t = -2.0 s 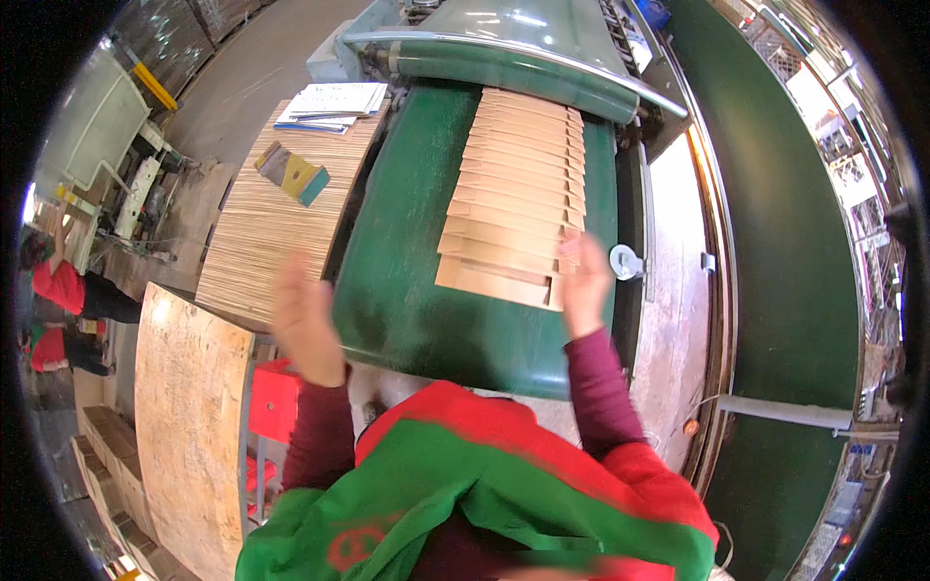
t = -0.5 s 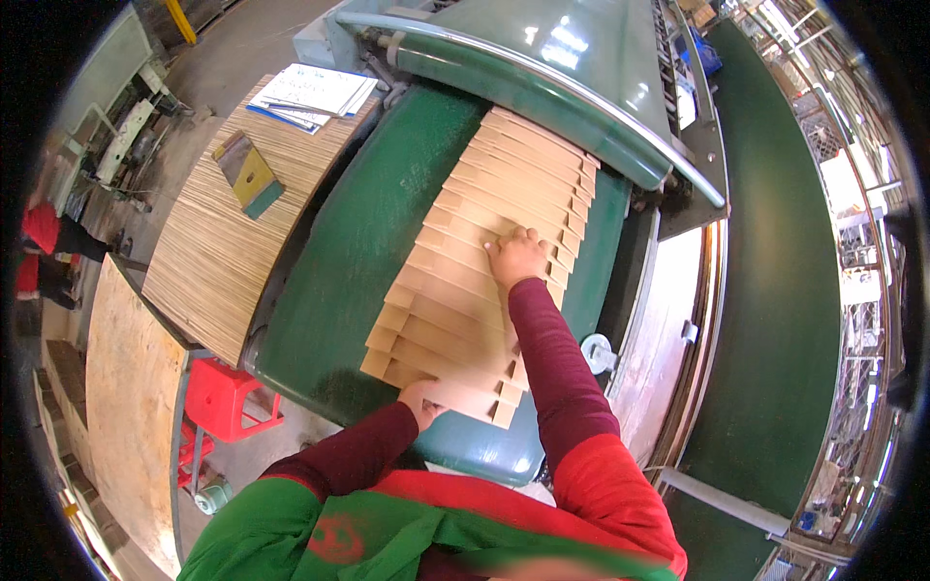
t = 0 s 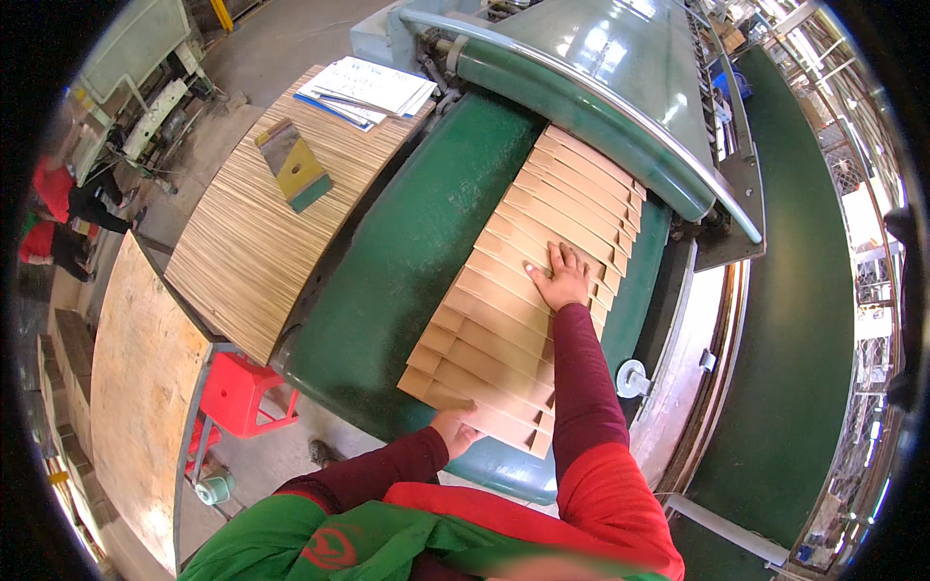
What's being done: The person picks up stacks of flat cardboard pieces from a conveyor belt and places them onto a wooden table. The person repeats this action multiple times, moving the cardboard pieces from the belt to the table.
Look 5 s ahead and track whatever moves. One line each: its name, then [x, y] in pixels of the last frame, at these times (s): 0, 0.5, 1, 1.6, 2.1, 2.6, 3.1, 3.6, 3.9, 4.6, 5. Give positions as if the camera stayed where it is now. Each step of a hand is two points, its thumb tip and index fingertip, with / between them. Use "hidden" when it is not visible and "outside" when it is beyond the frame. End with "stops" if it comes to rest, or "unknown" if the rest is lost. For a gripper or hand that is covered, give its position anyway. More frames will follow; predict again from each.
stack of folded cardboard pieces: [509, 327] [391, 388] [414, 379] [459, 344] [453, 366] [120, 383] [115, 379] [146, 338] [117, 369] stops
left hand: [471, 404]/[483, 402] [315, 464]/[338, 452] [377, 426]/[397, 409] [436, 298]/[456, 327] [378, 379]/[401, 380] [161, 471]/[164, 461] [165, 479]/[171, 471] [124, 417]/[134, 403] unknown
right hand: [526, 267]/[553, 243] [407, 366]/[460, 340] [458, 325]/[507, 309] [465, 354]/[523, 298] [488, 359]/[521, 328] [160, 359]/[131, 307] [158, 414]/[136, 404] [117, 349]/[124, 322] [163, 335]/[173, 340] [184, 324]/[190, 331] [360, 398]/[365, 401]

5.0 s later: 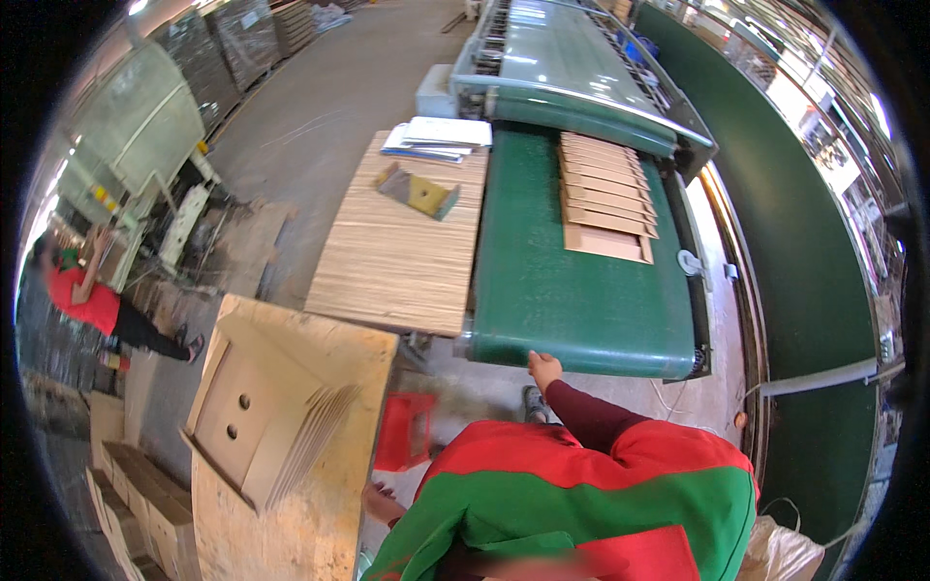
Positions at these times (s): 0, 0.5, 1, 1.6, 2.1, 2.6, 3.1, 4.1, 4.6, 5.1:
stack of folded cardboard pieces: [606, 198] [606, 198] [607, 205] [604, 211] [598, 222] [597, 233] [590, 245] [607, 249] [605, 235] [609, 260]
left hand: [367, 482]/[376, 482] [416, 364]/[359, 364] [400, 388]/[345, 375] [399, 399]/[344, 383] [398, 404]/[343, 393] [404, 408]/[349, 393] [495, 439]/[473, 423] [619, 258]/[612, 257] [614, 224]/[567, 209] [607, 279]/[611, 253]
right hand: [529, 351]/[529, 358] [590, 316]/[594, 312] [593, 265]/[604, 244] [598, 217]/[603, 216] [592, 186]/[600, 181] [590, 184]/[598, 167] [584, 212]/[598, 194] [612, 214]/[623, 200] [610, 209]/[624, 187] [633, 214]/[632, 175]

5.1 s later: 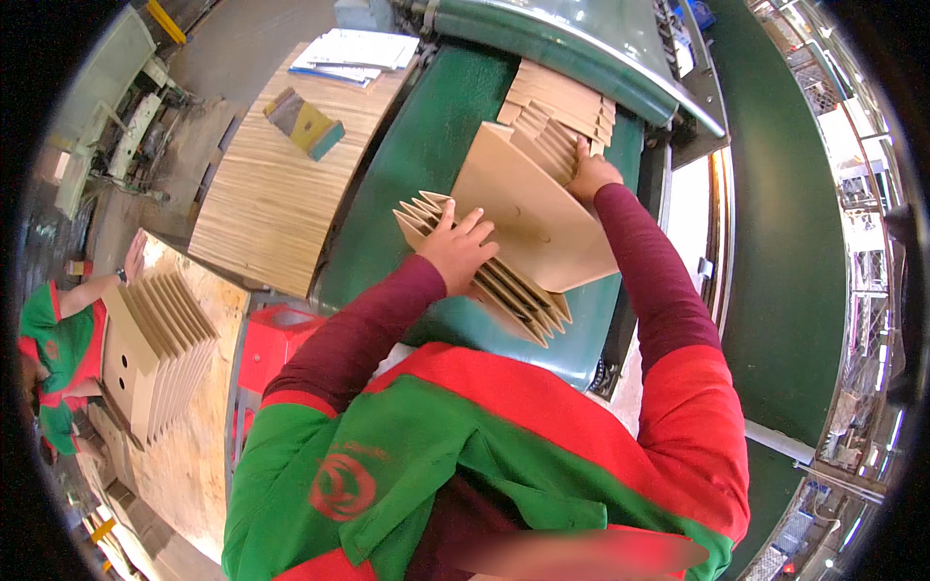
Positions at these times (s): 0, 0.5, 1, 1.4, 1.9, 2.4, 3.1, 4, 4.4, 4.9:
stack of folded cardboard pieces: [501, 247] [472, 290] [474, 264] [485, 260] [485, 251] [86, 319] [120, 360] [152, 335] [136, 339] [147, 371]
cardboard piece with unpunched holes: [535, 211] [545, 206] [545, 206] [545, 206] [545, 206] [545, 206] [545, 206] [545, 206] [529, 255] [337, 241]
left hand: [477, 278]/[491, 246] [461, 292]/[473, 274] [469, 303]/[492, 262] [486, 276]/[521, 229] [463, 278]/[463, 234] [169, 455]/[148, 437] [121, 415]/[113, 408] [153, 360]/[137, 336] [132, 350]/[113, 338] [250, 272]/[266, 256]
right hand: [566, 190]/[585, 139] [733, 136]/[748, 104] [497, 252]/[496, 222] [489, 294]/[514, 237] [513, 253]/[523, 230] [124, 338]/[120, 314] [136, 399]/[155, 375] [501, 309]/[535, 318] [559, 294]/[561, 291] [412, 270]/[388, 261]

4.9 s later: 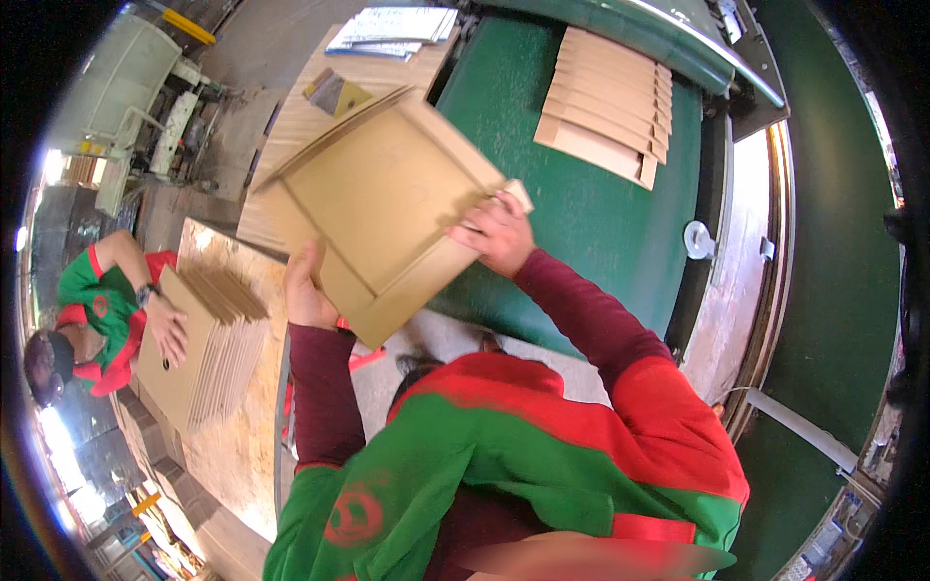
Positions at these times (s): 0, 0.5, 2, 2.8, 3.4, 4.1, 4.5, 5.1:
cardboard piece with unpunched holes: [385, 211] [353, 176] [356, 175] [356, 175] [356, 175] [359, 172] [375, 188] [414, 169]
cardboard piece with two holes: [596, 151] [595, 151] [592, 155] [565, 94] [160, 363] [171, 344] stops
left hand: [296, 249]/[314, 231] [318, 241]/[323, 245] [541, 177]/[531, 172] [364, 344]/[363, 337] [203, 483]/[195, 480] [187, 372]/[177, 364] [328, 242]/[316, 251] [376, 241]/[336, 231]
right hand: [469, 240]/[441, 231] [582, 164]/[601, 139] [586, 164]/[565, 136] [619, 98]/[622, 94] [180, 373]/[178, 362] [390, 210]/[438, 198] [406, 204]/[421, 193] [440, 269]/[481, 218]

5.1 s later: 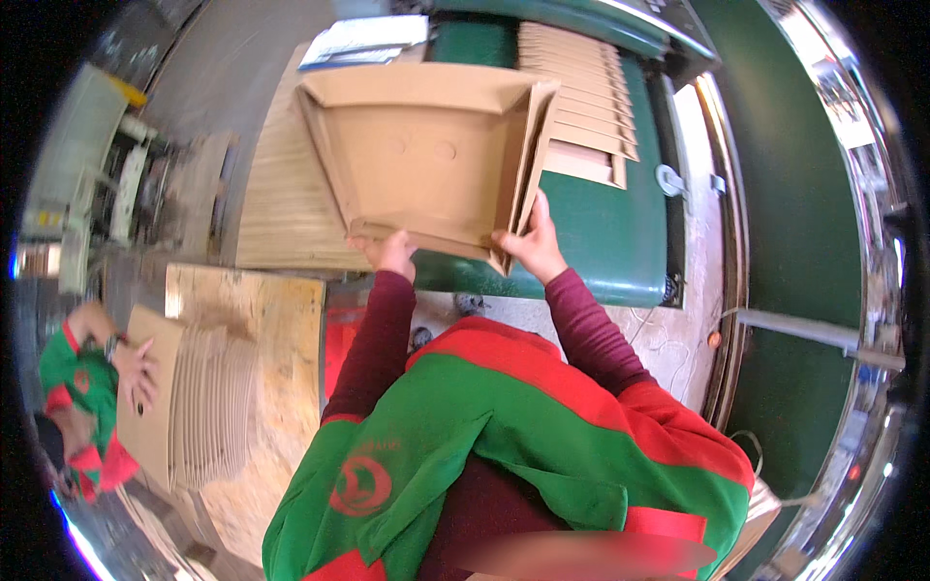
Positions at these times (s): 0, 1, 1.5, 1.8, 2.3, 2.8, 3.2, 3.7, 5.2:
cardboard piece with unpunched holes: [429, 160] [680, 368] [673, 357] [669, 424] [722, 575] [652, 564] hidden hidden hidden
stack of folded cardboard pieces: [581, 102] [581, 102] [581, 102] [581, 102] [581, 102] [581, 102] [581, 102] [581, 102] [564, 170]
left hand: [404, 233]/[352, 237] [632, 364]/[644, 343] [627, 374]/[639, 350] [618, 372]/[609, 347] [618, 344]/[612, 330] [603, 353]/[595, 341] [575, 334]/[555, 323] [511, 311]/[508, 313] [553, 240]/[557, 238]
right hand: [495, 234]/[518, 184] [670, 446]/[685, 439] [653, 425]/[656, 418] [634, 487]/[644, 489] [743, 554]/[743, 551] [610, 480]/[604, 479] [627, 470]/[624, 469] [594, 311]/[600, 291] [567, 156]/[577, 154]

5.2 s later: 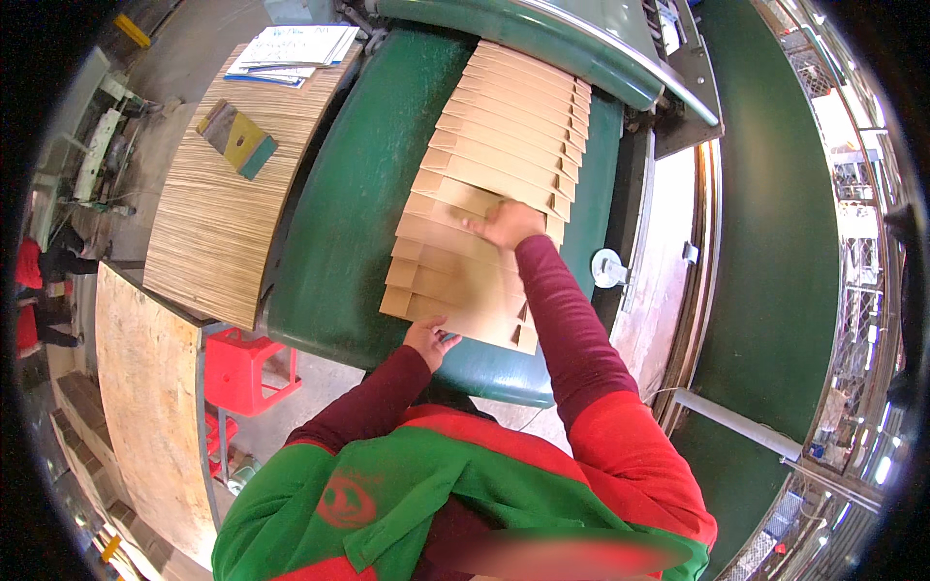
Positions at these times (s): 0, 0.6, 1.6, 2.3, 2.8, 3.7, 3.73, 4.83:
stack of folded cardboard pieces: [480, 232] [476, 238] [395, 331] [442, 267] [475, 261] [72, 324] [74, 339] [136, 388]
left hand: [438, 317]/[447, 313] [449, 342]/[458, 328] [352, 370]/[371, 355] [433, 231]/[445, 234] [292, 305]/[309, 300] [174, 473]/[177, 465] [175, 478]/[177, 470] [209, 426]/[216, 429]
right hand: [468, 227]/[493, 220] [497, 176]/[510, 163] [435, 278]/[480, 235] [434, 289]/[485, 232] [530, 244]/[544, 209] [78, 355]/[59, 326] [82, 363]/[63, 345] [285, 398]/[282, 382]

